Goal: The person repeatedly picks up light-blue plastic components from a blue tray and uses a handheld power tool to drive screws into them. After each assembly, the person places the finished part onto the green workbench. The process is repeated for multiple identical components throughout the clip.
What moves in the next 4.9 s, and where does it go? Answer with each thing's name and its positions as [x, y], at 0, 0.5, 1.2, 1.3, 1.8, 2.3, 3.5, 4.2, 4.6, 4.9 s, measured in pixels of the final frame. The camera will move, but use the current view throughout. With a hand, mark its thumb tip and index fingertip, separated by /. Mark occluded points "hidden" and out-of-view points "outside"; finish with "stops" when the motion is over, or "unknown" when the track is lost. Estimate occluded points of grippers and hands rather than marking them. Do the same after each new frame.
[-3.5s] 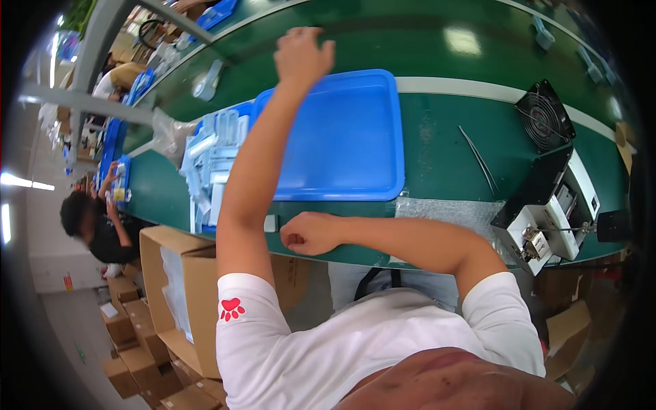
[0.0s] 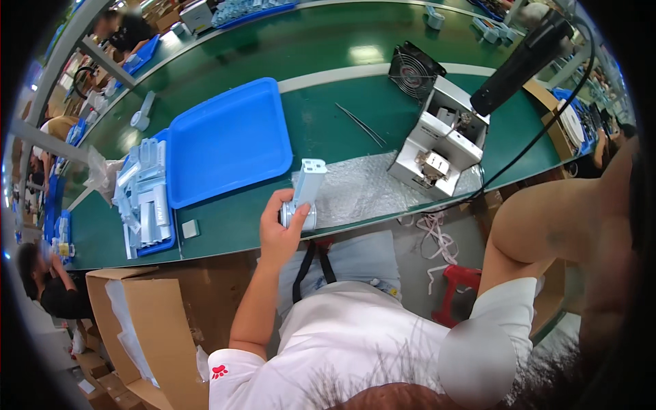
black electric screwdriver: [521, 64] [521, 64] [533, 108] [518, 102] [489, 100] [462, 130] [422, 114] [506, 97] [500, 111] [483, 132]
light-blue plastic housing with handle: [304, 193] [336, 166] [353, 175] stops
left hand: [308, 206]/[301, 197] [337, 181]/[326, 170] [352, 189]/[342, 173] [352, 190]/[343, 174] [351, 192]/[342, 177] [354, 193]/[342, 177] [356, 194]/[340, 177] [348, 192]/[346, 180] [346, 190]/[339, 185] [345, 190]/[336, 187]

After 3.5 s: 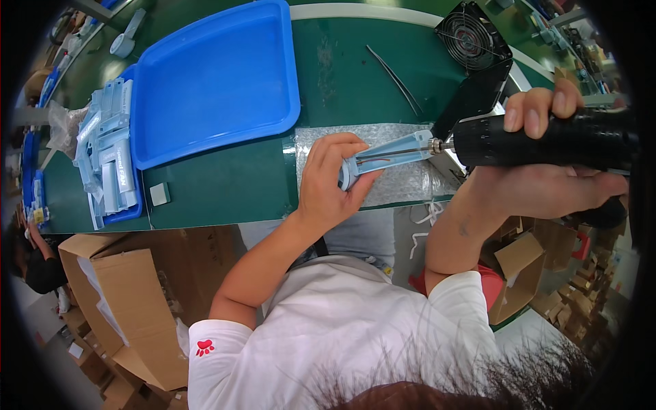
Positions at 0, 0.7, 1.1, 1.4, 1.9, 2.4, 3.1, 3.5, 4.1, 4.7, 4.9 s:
black electric screwdriver: [541, 139] [626, 189] [606, 182] [591, 204] [556, 159] [542, 162] [599, 176] [620, 186] [580, 195] [559, 151] [549, 158]
light-blue plastic housing with handle: [382, 158] [378, 144] [376, 144] [380, 151] [387, 159] [388, 164] [369, 138] [390, 148] [396, 159] [403, 162] [402, 162]
left hand: [377, 170]/[364, 147] [367, 166]/[369, 152] [366, 163]/[361, 158] [366, 164]/[357, 161] [349, 165]/[362, 148] [348, 166]/[362, 152] [334, 151]/[344, 123] [358, 156]/[371, 135] [365, 164]/[377, 150] stops

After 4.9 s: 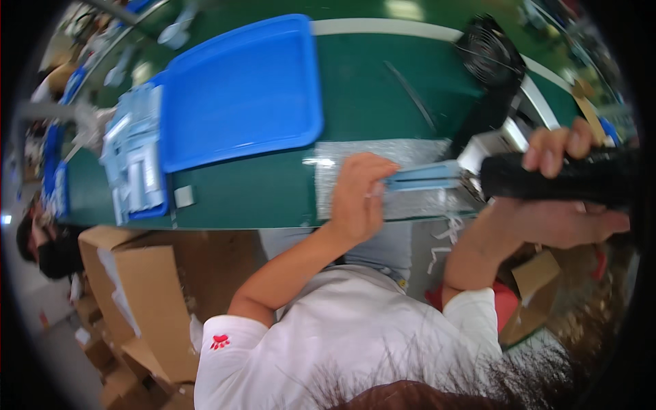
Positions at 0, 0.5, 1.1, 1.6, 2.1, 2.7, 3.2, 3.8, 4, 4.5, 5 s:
black electric screwdriver: [554, 176] [558, 160] [609, 230] [563, 221] [604, 221] [625, 205] [606, 219] [573, 174] [570, 172] [567, 181] [617, 207]
light-blue plastic housing with handle: [418, 178] [424, 169] outside outside outside outside outside hidden hidden hidden hidden
light-blue plastic housing with handle: [178, 28] [178, 28] [178, 28] [178, 28] [192, 16] outside [425, 170] [430, 183] stops
left hand: [382, 180]/[393, 167] [389, 176]/[398, 165] outside outside [201, 23]/[193, 16] [209, 17]/[223, 12] [383, 177]/[396, 159] [388, 190]/[402, 175] [388, 190]/[403, 175] [386, 188]/[399, 173] [387, 185]/[399, 171]
right hand: [616, 257]/[596, 146] [612, 208]/[563, 118] unknown

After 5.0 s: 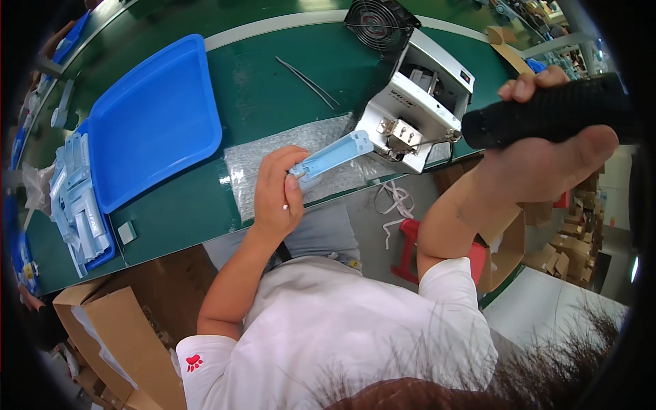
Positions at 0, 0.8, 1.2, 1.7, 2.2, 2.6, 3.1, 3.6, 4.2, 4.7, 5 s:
black electric screwdriver: [543, 113] [486, 117] [480, 121] [482, 138] [476, 140] [543, 176] [528, 112] [527, 116] [522, 118] [481, 118] [474, 117]
light-blue plastic housing with handle: [329, 159] [339, 162] [341, 163] [345, 168] [344, 173] [328, 159] [326, 158] [326, 158] [328, 158] [345, 162] [346, 165]
left hand: [293, 172]/[302, 155] [298, 177]/[307, 159] [301, 179]/[308, 159] [302, 181]/[309, 161] [302, 182]/[307, 162] [293, 174]/[302, 156] [287, 170]/[299, 153] [289, 172]/[300, 156] [291, 172]/[302, 155] [301, 178]/[310, 159] [302, 180]/[309, 160]
right hand: [614, 158]/[561, 69] [597, 184]/[544, 58] [590, 183]/[510, 55] [586, 195]/[539, 96] [571, 199]/[520, 107] [617, 231]/[594, 138] [613, 164]/[555, 70] [612, 167]/[550, 77] [603, 158]/[538, 68] [601, 184]/[553, 70] [593, 173]/[541, 63]

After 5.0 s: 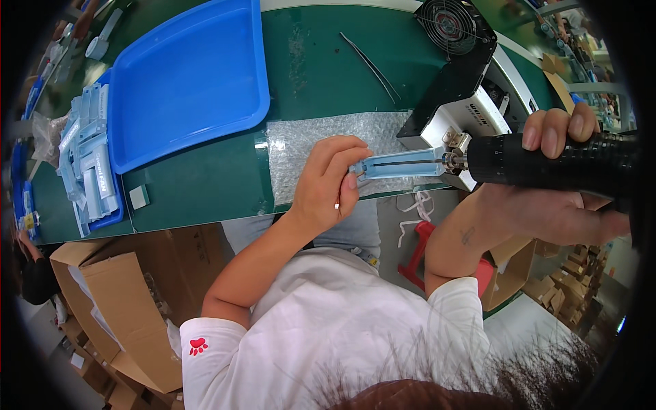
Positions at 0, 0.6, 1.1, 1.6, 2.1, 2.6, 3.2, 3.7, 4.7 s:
black electric screwdriver: [548, 162] [546, 169] [595, 202] [543, 190] hidden hidden hidden [611, 156] [601, 168]
light-blue plastic housing with handle: [397, 165] [394, 165] [384, 140] outside outside outside stops
light-blue plastic housing with handle: [101, 38] [101, 38] [101, 38] [101, 38] [101, 38] [99, 16] [156, 46] [389, 143] [375, 135]
left hand: [351, 172]/[365, 153] [349, 172]/[362, 151] [336, 144]/[349, 127] outside outside [130, 25]/[129, 20] [248, 27]/[241, 25] [341, 144]/[347, 124] [327, 144]/[334, 125]
right hand: [626, 249]/[617, 139] [615, 238]/[601, 136] unknown

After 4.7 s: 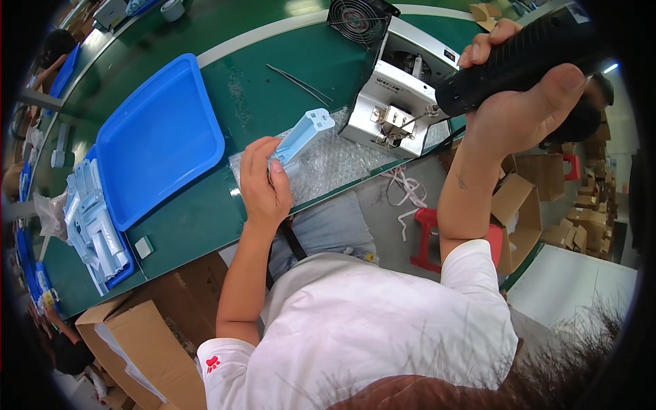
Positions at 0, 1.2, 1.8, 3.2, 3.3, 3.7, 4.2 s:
black electric screwdriver: [512, 64] [503, 60] [500, 63] [487, 75] [488, 75] [489, 72] [485, 69]
right hand: [582, 85]/[529, 25] [580, 82]/[520, 21] [611, 86]/[506, 27] unknown

